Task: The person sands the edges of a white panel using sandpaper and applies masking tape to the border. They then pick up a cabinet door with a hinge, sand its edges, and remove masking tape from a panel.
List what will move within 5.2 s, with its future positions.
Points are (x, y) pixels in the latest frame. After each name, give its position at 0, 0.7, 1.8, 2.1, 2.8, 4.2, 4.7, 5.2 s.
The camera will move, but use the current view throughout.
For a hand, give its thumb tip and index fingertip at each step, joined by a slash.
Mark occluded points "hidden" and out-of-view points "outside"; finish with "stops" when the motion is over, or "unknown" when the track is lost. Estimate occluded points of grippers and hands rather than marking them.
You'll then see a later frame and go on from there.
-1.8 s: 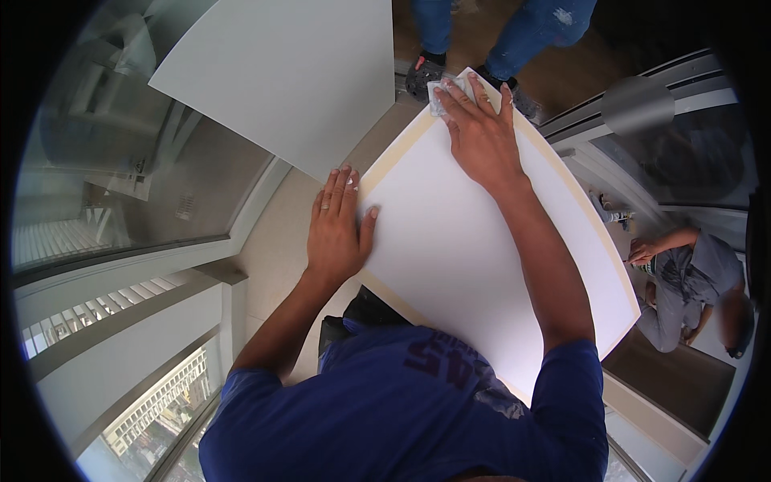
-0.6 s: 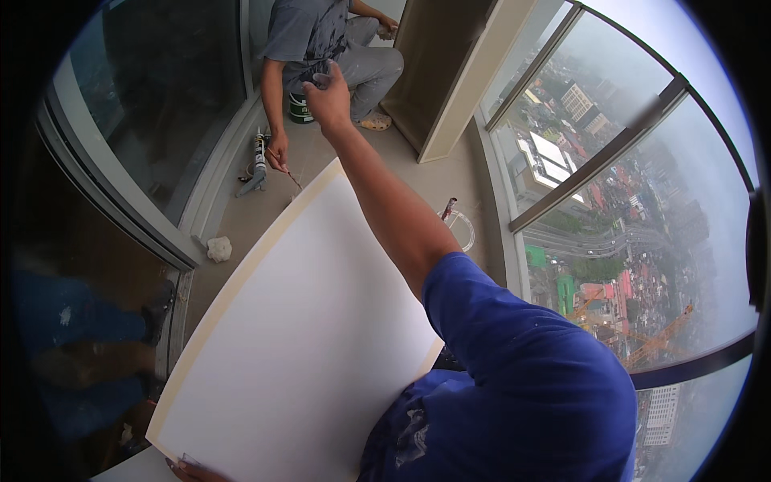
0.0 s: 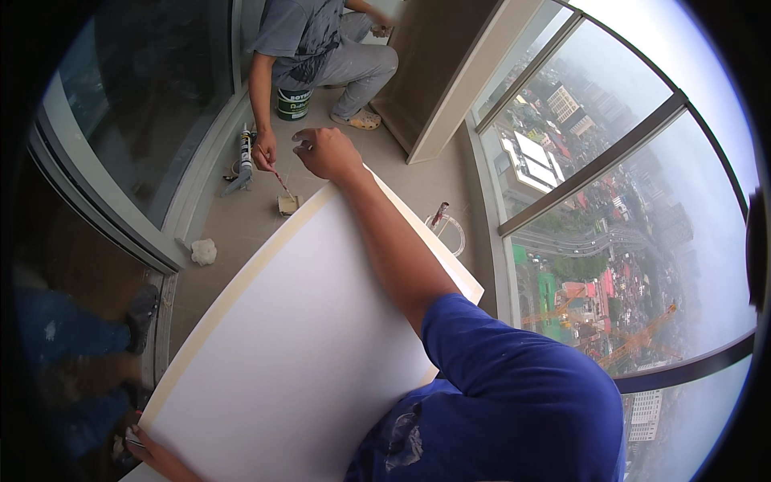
white cabinet door with hinges and taped border: (295, 349) (274, 349) (286, 350) (300, 343) (277, 395) stops
folded gray sandpaper: (133, 436) (149, 469) (146, 456) (127, 434) (120, 453) hidden hidden hidden
left hand: (130, 425)/(130, 423) (147, 466)/(143, 462) (145, 455)/(140, 455) (127, 436)/(123, 434) (123, 452)/(112, 448) unknown
right hand: (300, 153)/(298, 140) (249, 180)/(245, 170) (213, 268)/(224, 263) (228, 261)/(238, 258) (217, 268)/(223, 262) unknown

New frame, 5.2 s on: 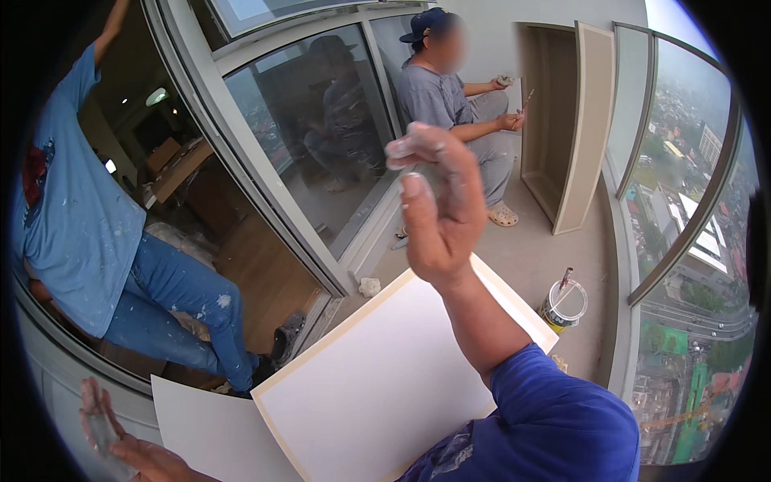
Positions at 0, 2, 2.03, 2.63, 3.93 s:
folded gray sandpaper: (99, 428) (265, 375) (266, 382) (267, 363) (312, 437)
left hand: (130, 419)/(117, 384) (263, 382)/(262, 380) (266, 384)/(266, 383) (271, 366)/(272, 363) (320, 444)/(305, 428)
right hand: (396, 199)/(403, 149) (387, 280)/(388, 275) (387, 280)/(387, 274) (386, 277)/(387, 272) (398, 257)/(398, 251)

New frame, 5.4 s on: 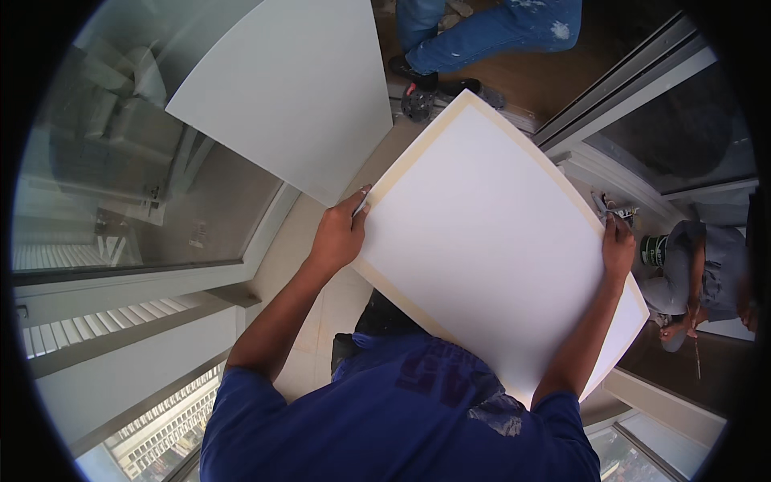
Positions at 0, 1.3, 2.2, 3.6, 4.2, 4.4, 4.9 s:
white cabinet door with hinges and taped border: (494, 247) (494, 240) (493, 251) (491, 265) (535, 308) (551, 334) (526, 278)
folded gray sandpaper: (360, 206) (408, 120) (436, 105) (401, 138) (312, 197) (489, 264) (583, 367)
left hand: (362, 211)/(363, 193) (410, 120)/(405, 120) (441, 108)/(425, 104) (406, 146)/(401, 123) (308, 201)/(313, 168) (459, 244)/(469, 200) (361, 308)/(407, 298)
right hand: (611, 216)/(612, 213) (595, 199)/(598, 191) (610, 212)/(611, 204) (602, 215)/(601, 212) (538, 229)/(565, 194) (499, 297)/(544, 244) (583, 372)/(586, 372)

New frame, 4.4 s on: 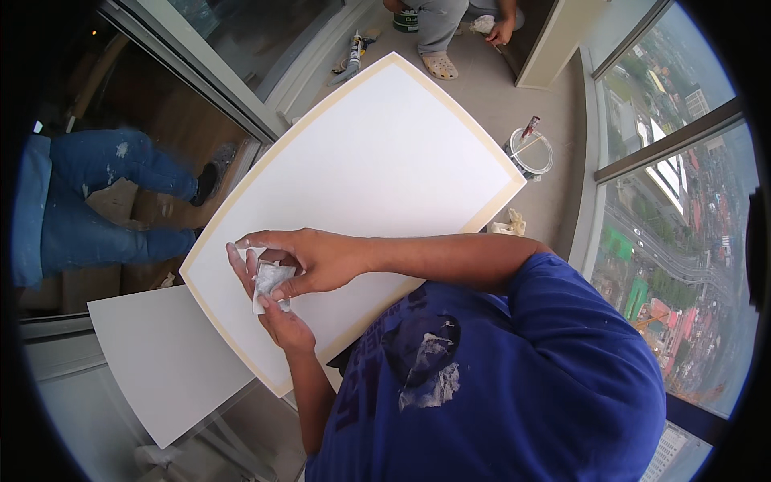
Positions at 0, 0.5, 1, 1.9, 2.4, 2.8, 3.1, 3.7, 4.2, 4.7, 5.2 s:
white cabinet door with hinges and taped border: (355, 223) (320, 226) (311, 232) (308, 273) (253, 245) (219, 245) (244, 200) (227, 228) (146, 301) (158, 306) (184, 274)
folded gray sandpaper: (272, 282) (466, 145) (459, 117) (462, 46) outside outside outside outside (257, 1) (188, 111) (72, 286)
left hand: (259, 300)/(239, 276) (326, 372)/(321, 336) (297, 382)/(289, 349) (221, 468)/(209, 415) (165, 460)/(151, 404) (128, 427)/(99, 387) (116, 342)/(97, 297) (110, 385)/(90, 372) (107, 336)/(101, 321) (100, 332)/(101, 315) (117, 303)/(111, 286)
right hand: (275, 296)/(243, 243) (471, 146)/(475, 141) (468, 117)/(474, 104) (480, 52)/(472, 46) outside outside outside outside outside (220, 87)/(159, 126) (92, 300)/(68, 281)

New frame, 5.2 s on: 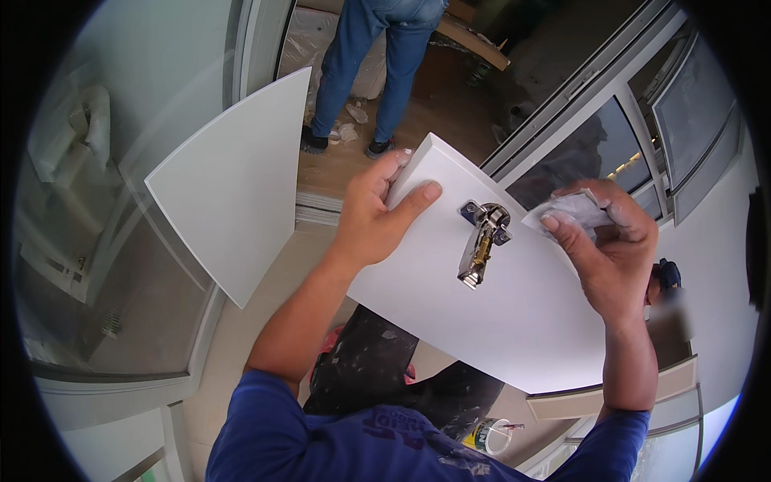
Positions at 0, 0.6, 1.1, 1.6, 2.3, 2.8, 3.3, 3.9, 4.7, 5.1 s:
white cabinet door with hinges and taped border: (506, 301) (506, 286) (498, 290) (500, 299) (493, 294) (495, 288) (487, 279) (487, 285) (489, 285) (494, 289)
folded gray sandpaper: (569, 214) (462, 131) (482, 149) (458, 133) (495, 145) (472, 122) (473, 115) (501, 71) (477, 116) (437, 113)
left hand: (439, 184)/(432, 163) (442, 183)/(433, 160) (435, 183)/(423, 157) (434, 183)/(426, 157) (443, 170)/(434, 149) (445, 168)/(440, 151) (441, 156)/(432, 142) (446, 158)/(436, 143) (439, 155)/(433, 141) (445, 158)/(437, 140)
right hand: (544, 226)/(560, 195) (439, 148)/(453, 130) (454, 153)/(467, 145) (440, 144)/(456, 137) (469, 153)/(481, 145) (450, 131)/(463, 125) (444, 121)/(461, 116) (472, 70)/(487, 67) (464, 123)/(468, 103) (461, 134)/(446, 113)

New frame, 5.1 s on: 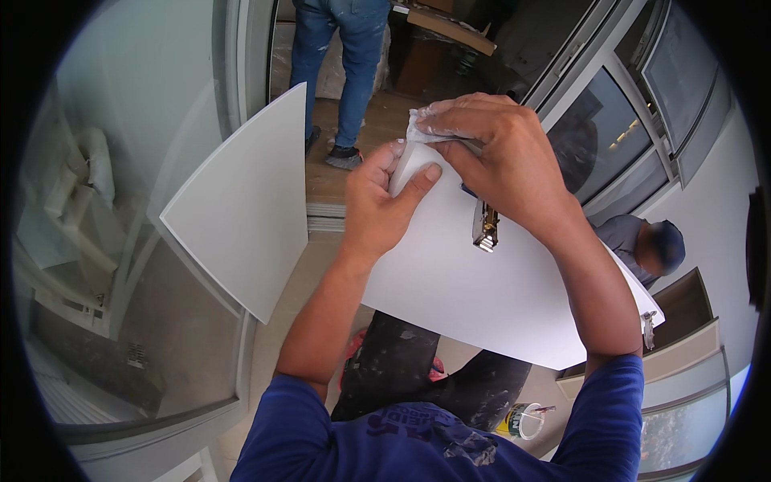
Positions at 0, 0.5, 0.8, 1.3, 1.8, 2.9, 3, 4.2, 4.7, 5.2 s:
white cabinet door with hinges and taped border: (500, 283) (505, 262) (508, 258) (499, 284) (501, 278) (513, 296) (514, 290) (549, 344) (506, 355) (476, 352)
folded gray sandpaper: (424, 125) (566, 219) (574, 243) (562, 261) (577, 273) (368, 153) (378, 157) (646, 357) (600, 372) (581, 379)
left hand: (438, 166)/(429, 148) (421, 161)/(409, 122) (366, 143)/(370, 125) (330, 164)/(327, 140) (384, 185)/(379, 142) (378, 203)/(367, 183) (371, 202)/(361, 181) (240, 198)/(233, 175) (277, 234)/(265, 207) (263, 292)/(265, 266)
right hand: (450, 142)/(433, 123) (564, 236)/(566, 215) (571, 260)/(575, 234) (566, 285)/(575, 258) (587, 301)/(589, 275) (405, 182)/(398, 170) (414, 188)/(408, 174) (640, 365)/(640, 358) (597, 375)/(593, 376) (578, 382)/(576, 381)

